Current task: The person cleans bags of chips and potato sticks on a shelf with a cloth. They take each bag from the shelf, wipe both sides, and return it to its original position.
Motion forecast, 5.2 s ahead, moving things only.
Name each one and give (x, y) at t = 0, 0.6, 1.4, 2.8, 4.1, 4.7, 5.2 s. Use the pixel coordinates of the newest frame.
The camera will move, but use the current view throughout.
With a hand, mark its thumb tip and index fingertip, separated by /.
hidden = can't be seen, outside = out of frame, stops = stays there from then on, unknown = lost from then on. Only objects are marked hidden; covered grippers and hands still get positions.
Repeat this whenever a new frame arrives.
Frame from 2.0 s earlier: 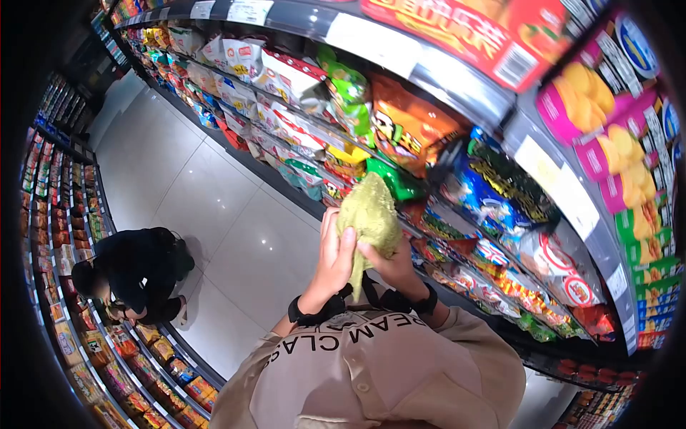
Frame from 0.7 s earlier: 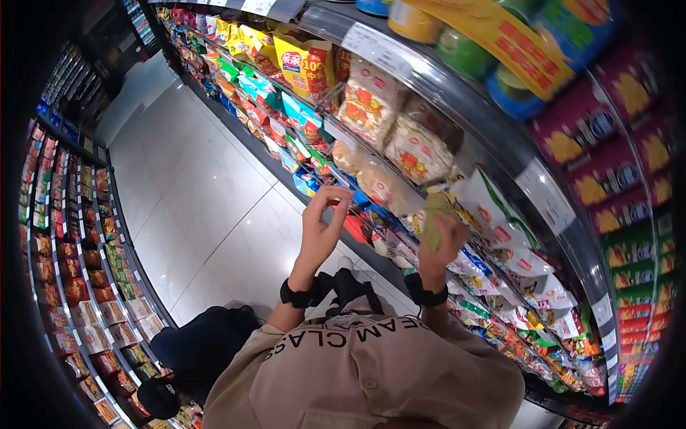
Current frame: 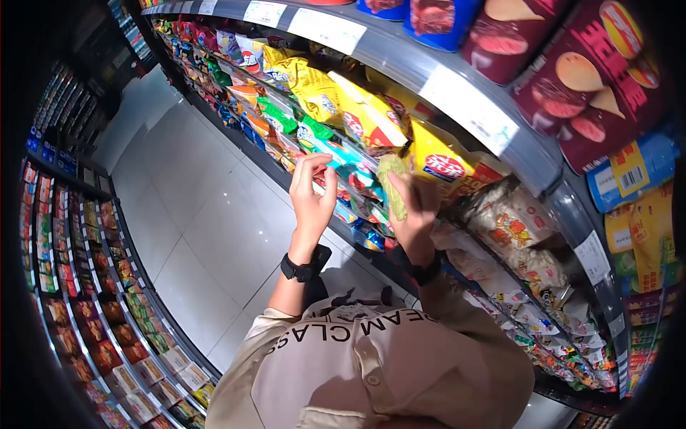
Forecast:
green cleaning cloth: (393, 184) (277, 112) (238, 58) (186, 52) (183, 52) (181, 49) (177, 50)
pink Copico chip bag: hidden (209, 40) (209, 40) (193, 37) (184, 62) (183, 70) (180, 70)
left hand: (331, 167)/(329, 160) (216, 113)/(214, 110) (224, 54)/(224, 45) (182, 49)/(185, 34) (177, 66)/(184, 58) (171, 72)/(180, 62) (169, 77)/(178, 67)
right hand: (395, 192)/(392, 174) (276, 121)/(274, 106) (242, 64)/(241, 46) (196, 38)/(200, 36) (180, 63)/(178, 49) (177, 59)/(184, 44) (173, 59)/(176, 48)

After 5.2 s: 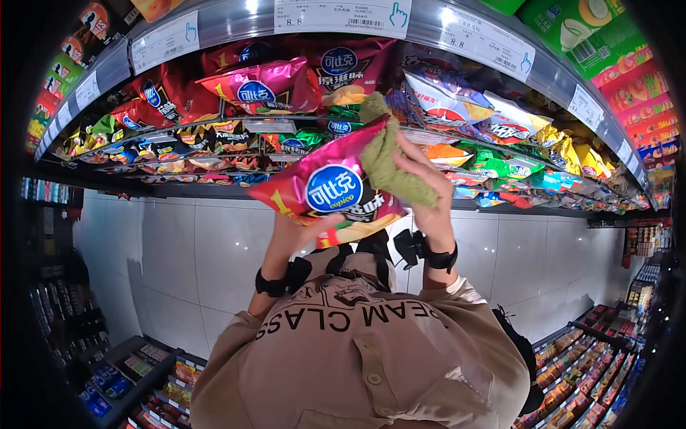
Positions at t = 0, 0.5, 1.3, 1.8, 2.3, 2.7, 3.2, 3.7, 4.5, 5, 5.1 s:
green cleaning cloth: (390, 161) (400, 213) (384, 160) (396, 216) (414, 207) (413, 208) (445, 204) (404, 85) (413, 111) (475, 131) (475, 123)
pink Copico chip bag: (334, 188) (319, 218) (328, 184) (317, 179) (323, 168) (321, 166) (427, 144) (354, 80) (367, 85) (362, 87) (357, 82)
left hand: (339, 219)/(323, 186) (302, 237)/(288, 199) (326, 206)/(323, 175) (291, 198)/(277, 181) (300, 195)/(283, 179) (288, 194)/(287, 170) (418, 208)/(424, 171) (392, 121)/(374, 84) (375, 103)/(322, 85) (356, 113)/(339, 88) (353, 100)/(340, 89)
right hand: (396, 188)/(387, 157) (382, 229)/(373, 198) (384, 201)/(367, 173) (401, 240)/(390, 223) (415, 207)/(409, 185) (416, 248)/(406, 233) (411, 228)/(417, 152) (379, 90)/(376, 72) (405, 117)/(414, 89) (459, 122)/(485, 114) (459, 111)/(476, 112)

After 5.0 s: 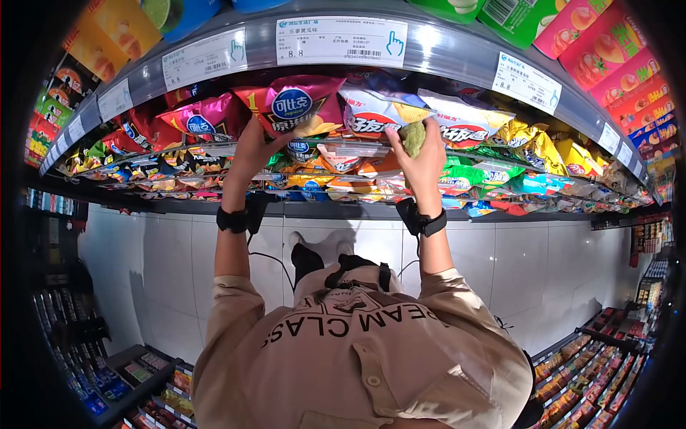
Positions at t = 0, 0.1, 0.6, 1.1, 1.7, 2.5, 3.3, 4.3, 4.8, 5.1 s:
green cleaning cloth: (413, 137) (413, 128) (419, 131) (420, 130) (310, 129) (385, 133) (403, 136) (483, 155) (417, 214) (319, 201)
pink Copico chip bag: (292, 107) (288, 103) (284, 104) (286, 109) (276, 102) (282, 101) (287, 107) stops
white and lavender Orion chip bag: (379, 114) (379, 112) (373, 110) (373, 113) (373, 111) (364, 108) (377, 106) (371, 112) stops
left hand: (290, 133)/(274, 111) (287, 121)/(276, 111) (282, 116)/(275, 112) (283, 131)/(281, 121) (265, 126)/(265, 114) (314, 135)/(312, 105) (384, 123)/(377, 73) (444, 147)/(463, 113) (312, 202)/(314, 193) (249, 179)/(237, 167)
right hand: (392, 130)/(424, 117) (391, 118)/(416, 117) (404, 109)/(410, 117) (406, 119)/(420, 114) (307, 138)/(315, 107) (373, 122)/(385, 106) (391, 117)/(401, 102) (463, 150)/(474, 129) (413, 194)/(415, 190) (308, 188)/(320, 159)

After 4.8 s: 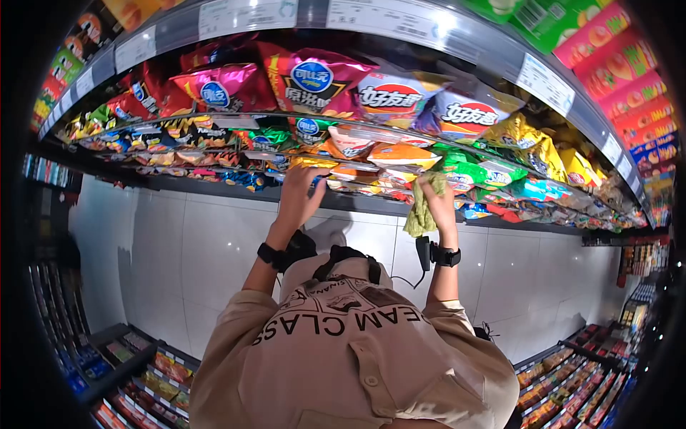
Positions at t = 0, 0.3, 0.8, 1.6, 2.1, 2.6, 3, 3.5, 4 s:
green cleaning cloth: (423, 204) (325, 183) (278, 158) (221, 207) (207, 169) (204, 166) (175, 152) (212, 156) (218, 174)
green Copico chip bag: (264, 139) (264, 139) (253, 141) (220, 184) (166, 161) (174, 148) (189, 160) (190, 166) (177, 156)
left hand: (321, 181)/(324, 172) (255, 154)/(244, 141) (231, 132)/(225, 127) (204, 203)/(203, 167) (163, 188)/(155, 160) (172, 169)/(166, 153) (182, 179)/(178, 160) (179, 184)/(174, 165) (167, 176)/(166, 156)
right hand: (421, 183)/(422, 180) (315, 169)/(330, 141) (270, 140)/(289, 121) (224, 187)/(233, 166) (196, 171)/(199, 152) (202, 190)/(189, 169) (175, 169)/(165, 149) (212, 166)/(210, 144) (222, 176)/(226, 152)

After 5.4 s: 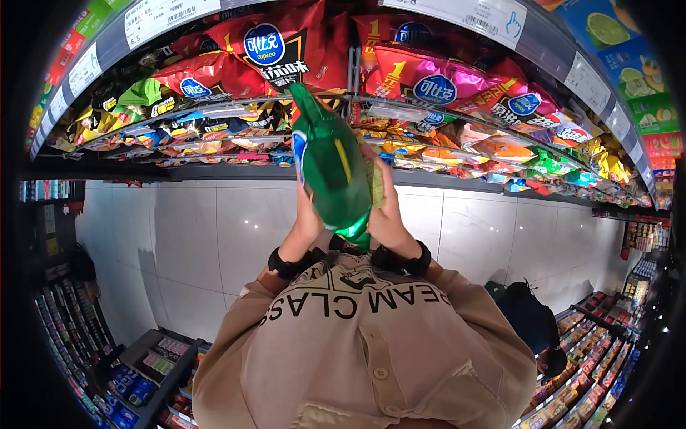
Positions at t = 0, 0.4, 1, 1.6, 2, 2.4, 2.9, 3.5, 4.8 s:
green cleaning cloth: (374, 180) (359, 184) (365, 211) (371, 165) (370, 211) (375, 222) (350, 244) (401, 216) (391, 160)
green Copico chip bag: (332, 172) (298, 178) (312, 165) (308, 171) (314, 192) (335, 207) (327, 204) (361, 186) (383, 126)
left hand: (312, 176)/(306, 147) (303, 200)/(294, 148) (294, 179)/(321, 163) (304, 177)/(323, 163) (315, 183)/(326, 163) (345, 214)/(352, 191) (310, 164)/(333, 174) (358, 192)/(349, 144) (362, 128)/(361, 106)
right hand: (360, 189)/(366, 149) (343, 226)/(334, 195) (347, 241)/(335, 230) (372, 200)/(370, 166) (378, 223)/(368, 204) (374, 215)/(380, 191) (328, 225)/(335, 179) (378, 206)/(373, 180) (395, 130)/(411, 120)

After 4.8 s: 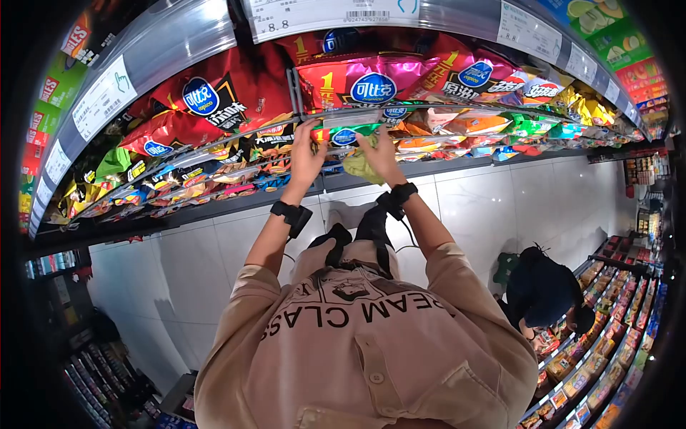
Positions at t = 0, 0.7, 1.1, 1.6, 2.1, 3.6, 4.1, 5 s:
green cleaning cloth: (361, 164) (372, 175) (461, 182) (495, 161) (498, 169) (482, 149) (490, 141) (478, 145)
left hand: (324, 141)/(317, 120) (319, 153)/(303, 126) (448, 177)/(440, 165) (650, 313)/(667, 283) (662, 277)/(673, 250) (491, 153)/(487, 138) (482, 123)/(473, 120) (474, 133)/(465, 123)
right hand: (357, 135)/(372, 120) (375, 159)/(379, 142) (468, 169)/(477, 155) (500, 146)/(507, 133) (503, 155)/(510, 142) (487, 131)/(490, 123) (503, 125)/(501, 124) (483, 125)/(483, 127)

